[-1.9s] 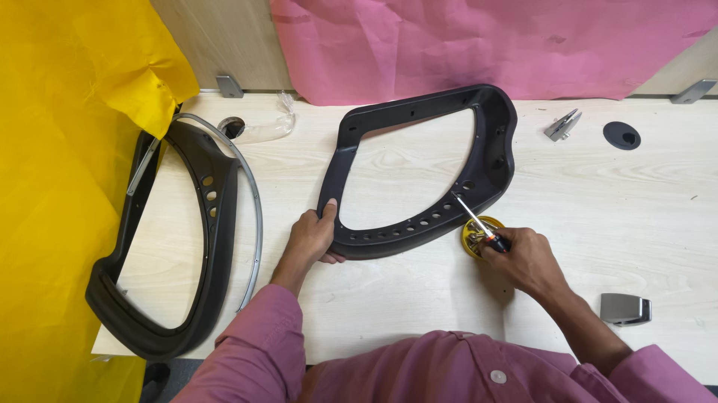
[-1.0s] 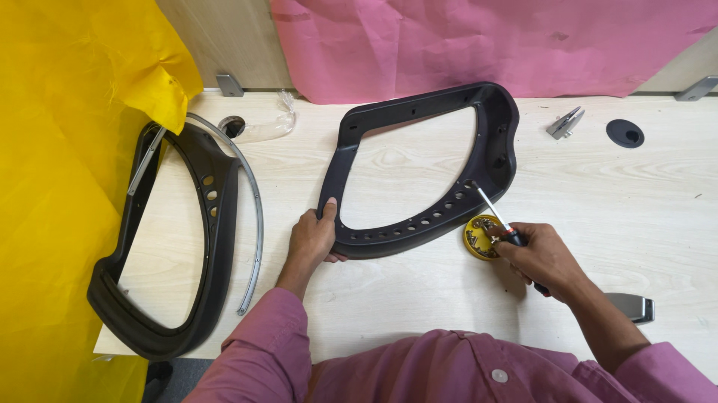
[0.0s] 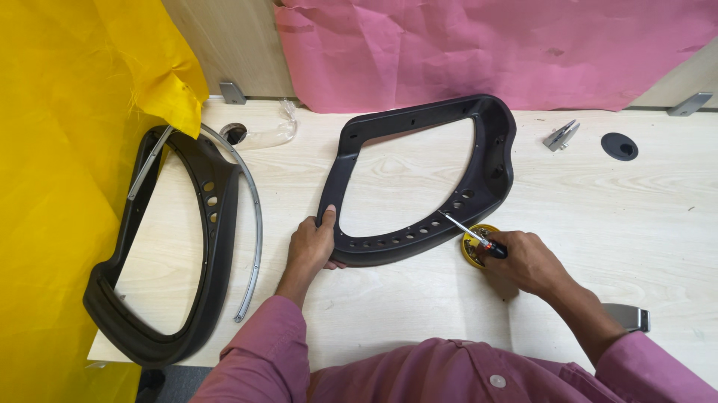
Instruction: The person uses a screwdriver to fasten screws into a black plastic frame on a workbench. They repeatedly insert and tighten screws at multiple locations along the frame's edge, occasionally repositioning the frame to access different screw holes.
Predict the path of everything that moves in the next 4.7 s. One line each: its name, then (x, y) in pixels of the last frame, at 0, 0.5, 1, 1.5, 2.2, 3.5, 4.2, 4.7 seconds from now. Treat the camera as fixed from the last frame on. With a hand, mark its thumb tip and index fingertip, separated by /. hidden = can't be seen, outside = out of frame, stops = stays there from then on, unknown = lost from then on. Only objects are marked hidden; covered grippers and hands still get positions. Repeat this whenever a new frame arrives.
black plastic frame with a row of holes: (417, 180) (417, 178) (417, 177) (419, 178) (420, 183) (440, 193) (450, 195) (446, 196)
screwdriver with black and red handle: (485, 243) (480, 243) (482, 238) (481, 240) (482, 217) (402, 215) (398, 212) (427, 202)
left hand: (329, 208)/(327, 231) (329, 207)/(329, 229) (329, 206)/(326, 230) (323, 203)/(326, 231) (338, 193)/(324, 204) (370, 230)/(370, 220) (374, 235)/(371, 228) (377, 222)/(369, 223)
right hand: (485, 260)/(487, 252) (483, 261)/(486, 246) (487, 256)/(485, 238) (485, 260)/(488, 241) (461, 229)/(467, 237) (382, 217)/(391, 226) (376, 217)/(389, 228) (433, 215)/(432, 209)

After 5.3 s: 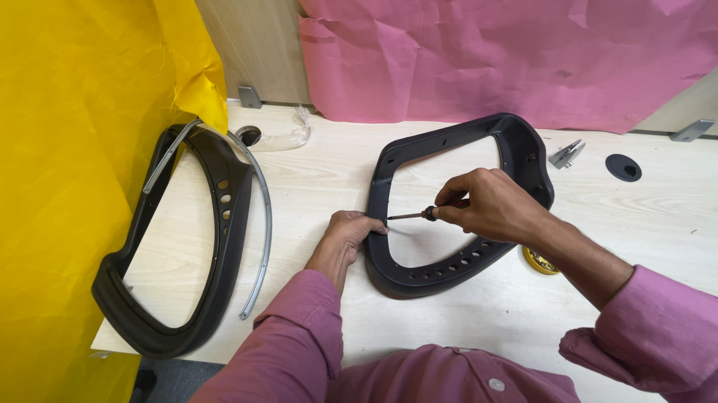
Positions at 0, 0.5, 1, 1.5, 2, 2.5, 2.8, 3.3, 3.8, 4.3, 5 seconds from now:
black plastic frame with a row of holes: (458, 205) (458, 203) (451, 192) (461, 161) (441, 174) (440, 174) (440, 174) (440, 176) stops
screwdriver with black and red handle: (429, 214) (425, 212) (425, 187) (454, 167) (426, 196) (419, 200) (420, 204) (419, 207) (423, 203) (419, 196) (421, 193)
left hand: (385, 229)/(379, 223) (385, 229)/(379, 223) (386, 209)/(380, 197) (396, 163)/(390, 147) (375, 179)/(369, 167) (374, 180)/(367, 169) (373, 180)/(368, 171) (370, 173)/(367, 173) (365, 183)/(360, 182) stops
right hand: (438, 215)/(440, 206) (435, 211)/(439, 203) (440, 198)/(444, 188) (464, 175)/(473, 169) (436, 215)/(445, 200) (428, 220)/(438, 202) (428, 226)/(437, 207) (429, 229)/(436, 210) (434, 213)/(442, 205) (428, 203)/(436, 195) (435, 203)/(441, 198)

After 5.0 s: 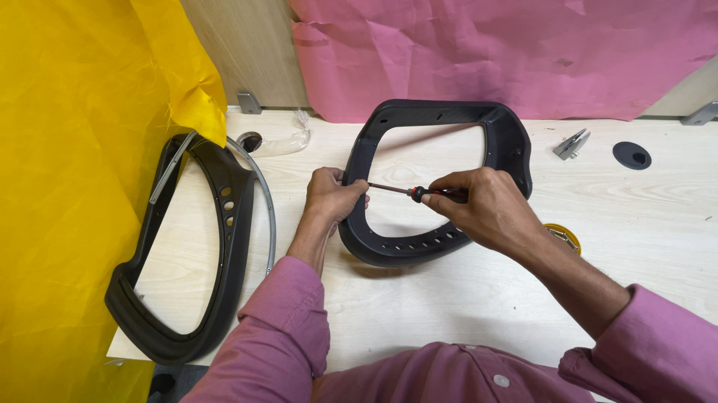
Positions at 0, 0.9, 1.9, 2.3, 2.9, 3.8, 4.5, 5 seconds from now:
black plastic frame with a row of holes: (435, 180) (454, 156) (455, 156) (456, 156) (464, 154) (460, 135) stops
screwdriver with black and red handle: (417, 194) (448, 153) (455, 158) (458, 157) (458, 151) (453, 152) (462, 163) (453, 158)
left hand: (363, 188)/(358, 184) (387, 158)/(381, 141) (391, 158)/(380, 141) (391, 159)/(383, 139) (389, 158)/(383, 133) (385, 134)/(383, 107) stops
right hand: (431, 203)/(438, 197) (463, 166)/(475, 156) (471, 170)/(485, 162) (468, 164)/(480, 161) (485, 166)/(489, 153) (468, 170)/(481, 167) (476, 185)/(486, 169) (468, 181)/(478, 165)

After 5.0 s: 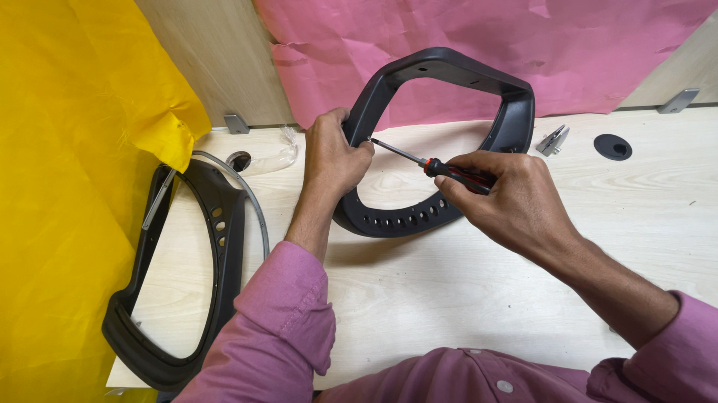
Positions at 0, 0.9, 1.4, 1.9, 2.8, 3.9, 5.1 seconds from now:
black plastic frame with a row of holes: (433, 142) (437, 142) (446, 142) (455, 146) (448, 145) (446, 152) (443, 152)
screwdriver with black and red handle: (431, 167) (438, 142) (447, 150) (455, 159) (455, 173) (455, 184) (452, 178)
left hand: (365, 146)/(361, 125) (372, 146)/(364, 118) (378, 146)/(373, 120) (383, 148)/(376, 119) (387, 155)/(382, 139) (389, 165)/(384, 150) (388, 168)/(377, 155)
right hand: (446, 188)/(456, 171) (456, 156)/(459, 132) (464, 165)/(475, 156) (470, 178)/(477, 189) (481, 186)/(482, 199) (470, 176)/(468, 200) (469, 197)/(482, 188)

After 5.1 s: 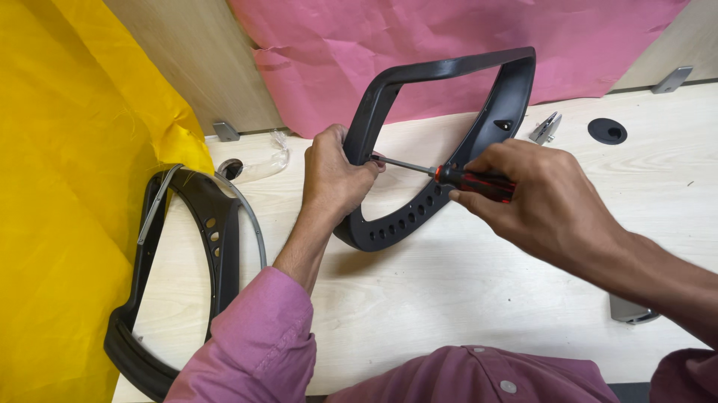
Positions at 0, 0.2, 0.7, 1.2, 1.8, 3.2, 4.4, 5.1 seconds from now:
black plastic frame with a row of holes: (433, 147) (434, 146) (434, 147) (433, 149) (433, 151) (430, 145) (425, 143) (416, 148)
screwdriver with black and red handle: (442, 174) (439, 179) (440, 181) (433, 177) (438, 177) (426, 164) (406, 155) (428, 194)
left hand: (378, 166)/(365, 154) (375, 167)/(366, 153) (374, 167)/(368, 154) (371, 173)/(364, 157) (371, 173)/(365, 160) (360, 165)/(350, 147) (354, 154)/(338, 135) (357, 177)/(339, 180)
right hand: (461, 192)/(474, 183) (459, 188)/(466, 204) (454, 194)/(462, 187) (450, 190)/(462, 179) (450, 189)/(462, 173) (430, 175)/(442, 152) (410, 167)/(426, 169) (428, 187)/(437, 216)

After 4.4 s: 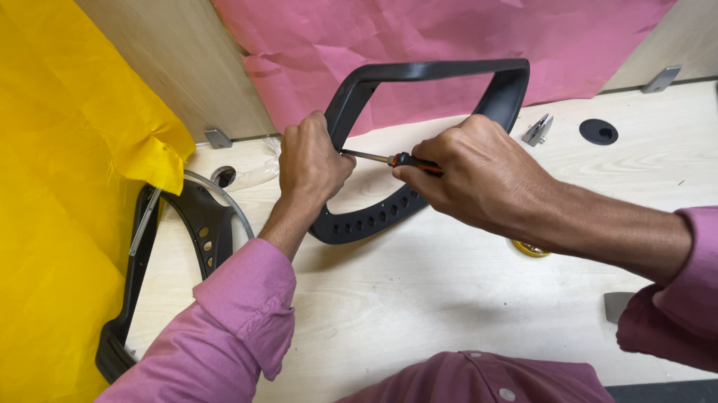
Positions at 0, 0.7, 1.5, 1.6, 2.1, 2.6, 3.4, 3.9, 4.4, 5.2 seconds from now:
black plastic frame with a row of holes: (417, 148) (409, 152) (425, 200) stops
screwdriver with black and red handle: (398, 161) (421, 198) (445, 238) (443, 239) (459, 233) (521, 227) (586, 242) (604, 218) (630, 229) (596, 243)
left hand: (346, 159)/(329, 140) (349, 183)/(332, 185) (356, 223)/(353, 223) (354, 222)/(348, 229) (389, 203)/(369, 191) (511, 205)/(511, 206) (529, 238)/(541, 227) (523, 240)/(538, 228) (529, 249)/(536, 233) (528, 249)/(534, 232)
right hand: (403, 173)/(418, 174) (421, 192)/(431, 220) (432, 251)/(446, 251) (431, 254)/(445, 253) (439, 244)/(450, 248) (503, 240)/(502, 244) (554, 251)/(560, 243) (628, 220)/(591, 202) (626, 203)/(608, 224) (583, 222)/(576, 245)

